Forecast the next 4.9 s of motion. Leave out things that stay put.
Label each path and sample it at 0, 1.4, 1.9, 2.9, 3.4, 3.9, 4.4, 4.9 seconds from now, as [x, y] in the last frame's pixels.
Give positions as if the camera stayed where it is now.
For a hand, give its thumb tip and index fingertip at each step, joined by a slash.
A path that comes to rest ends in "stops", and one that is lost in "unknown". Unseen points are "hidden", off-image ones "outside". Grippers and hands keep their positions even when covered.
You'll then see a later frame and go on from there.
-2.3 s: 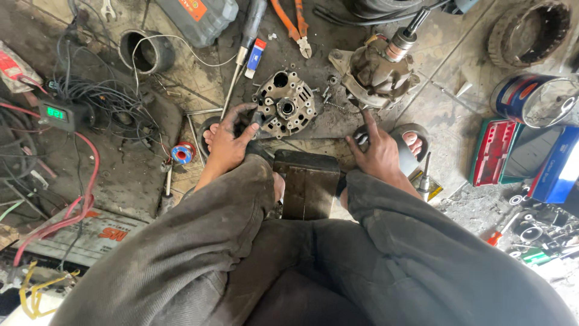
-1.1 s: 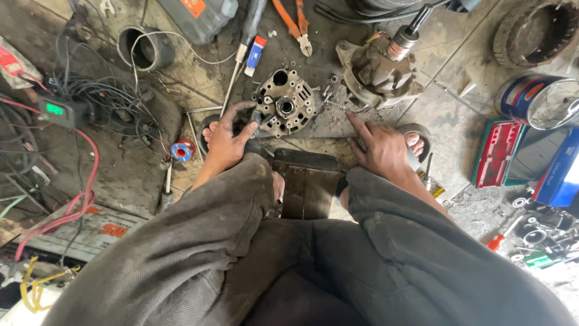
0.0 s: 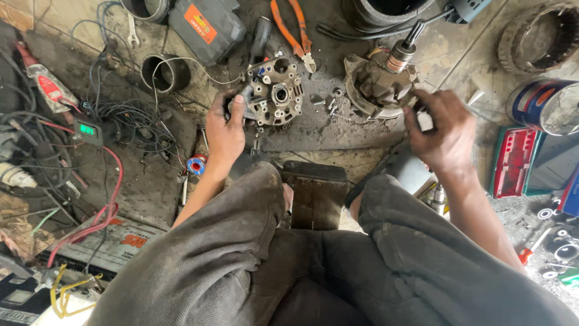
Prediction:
perforated alternator rear housing: [275, 92] [281, 24] stops
blue lighter with red tip: [261, 76] [261, 76] [261, 76] [261, 76] [261, 71] [258, 85] [254, 100] [245, 111]
short black wire with metal connector: hidden [302, 102] [288, 111] [325, 158] stops
small black plastic part with metal contacts: hidden hidden [326, 132] [379, 160] [376, 158] stops
left hand: [241, 96]/[240, 95] [254, 127]/[250, 116] [258, 137]/[257, 126] [277, 113]/[277, 89] [263, 89]/[266, 62] [288, 89]/[286, 64] [264, 112]/[266, 96] [251, 112]/[248, 95]
right hand: [406, 108]/[416, 91] [323, 155]/[317, 130] [319, 137]/[321, 116] [370, 161]/[365, 149] [370, 160]/[368, 147] [368, 156]/[375, 148] [367, 151]/[373, 144] [367, 152]/[375, 143]

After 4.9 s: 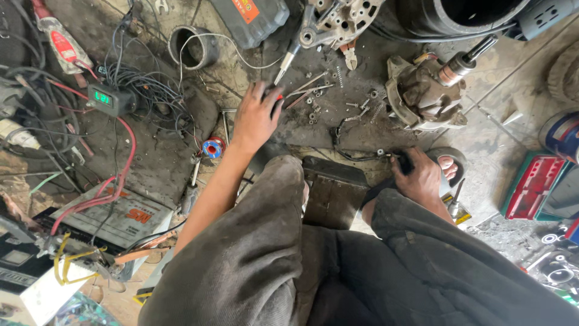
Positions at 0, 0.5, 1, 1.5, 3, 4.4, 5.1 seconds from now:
blue lighter with red tip: [277, 101] [279, 98] [257, 89] [257, 93] [249, 90] stops
thin rusty brown rod: [296, 101] [296, 101] [296, 101] [296, 101] hidden hidden [269, 100]
left hand: [281, 102]/[281, 84] [282, 100]/[280, 84] [268, 84]/[263, 75] [275, 108]/[268, 99] [310, 126]/[313, 104] [297, 121]/[299, 106] [263, 106]/[261, 100]

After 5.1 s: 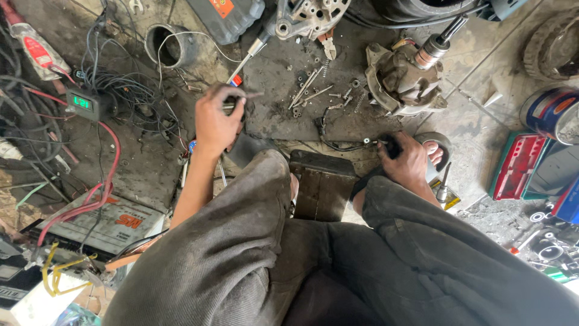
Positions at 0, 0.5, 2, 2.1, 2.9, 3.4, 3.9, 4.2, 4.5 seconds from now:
short black wire with metal connector: [336, 148] [337, 146] [338, 97] [374, 73] [344, 31] stops
thin rusty brown rod: [251, 95] [264, 66] stops
small black plastic part with metal contacts: [391, 147] [392, 146] [379, 152] [378, 140] [372, 136] [388, 138] [394, 133] [405, 136] [549, 61]
left hand: [243, 100]/[241, 94] [281, 126]/[278, 117] [285, 127]/[282, 112] [285, 126]/[281, 112] [284, 122]/[282, 113] [288, 122]/[284, 110] [285, 118]/[282, 107] [287, 116]/[284, 104] [290, 114]/[288, 103]
right hand: [380, 145]/[387, 136] [381, 145]/[387, 136] [373, 153]/[371, 136] [367, 138]/[373, 124] [358, 136]/[361, 119] [376, 133]/[380, 127] [380, 129]/[384, 123] [389, 136]/[400, 121] [516, 72]/[544, 45]

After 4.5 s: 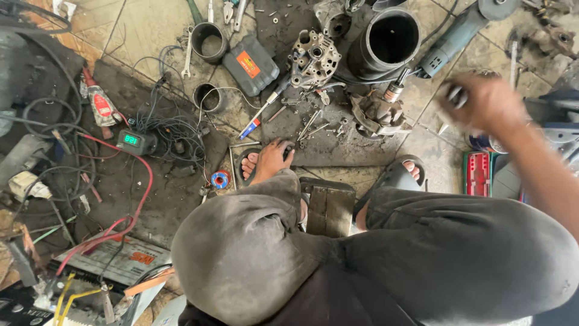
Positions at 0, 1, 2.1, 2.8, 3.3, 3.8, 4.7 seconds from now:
right hand: [440, 103]/[452, 89] [369, 73]/[394, 2] [400, 81]/[414, 69] [408, 60]/[408, 57] [424, 43]/[430, 41] [430, 35]/[423, 45] [403, 117]/[412, 104]

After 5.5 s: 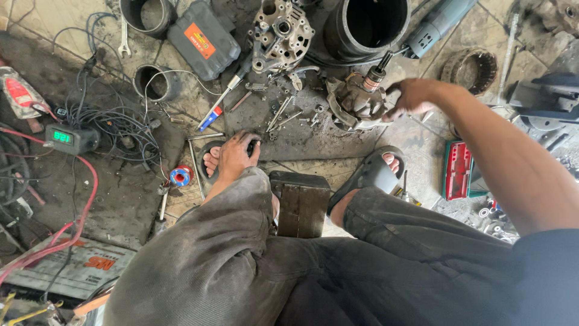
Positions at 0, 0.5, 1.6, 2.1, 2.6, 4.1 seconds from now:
alternator front housing with rotor and shaft: [359, 100] [359, 100] [360, 101] [359, 103] [360, 105] [352, 130]
right hand: [385, 119]/[385, 96] [377, 82]/[386, 58] [375, 92]/[385, 72] [365, 90]/[398, 84] [368, 95]/[392, 74] [362, 170]/[346, 113]

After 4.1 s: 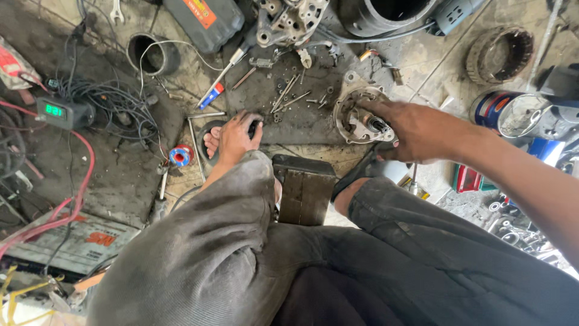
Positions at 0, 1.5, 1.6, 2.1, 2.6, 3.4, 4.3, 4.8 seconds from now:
alternator front housing with rotor and shaft: [364, 114] [376, 106] [376, 106] [376, 106] [376, 106] [373, 105] stops
left hand: [260, 124]/[260, 118] [212, 37]/outside [239, 31]/outside [235, 44]/[253, 2] [258, 81]/[284, 32] [260, 81]/[280, 31] [255, 76]/[277, 35] [256, 81]/[274, 36]
right hand: [372, 160]/[359, 95] [446, 62]/[463, 25] [436, 68]/[450, 26] [446, 84]/[456, 55] [404, 91]/[405, 68] [378, 122]/[381, 114] [383, 119]/[390, 116] [376, 130]/[394, 102]

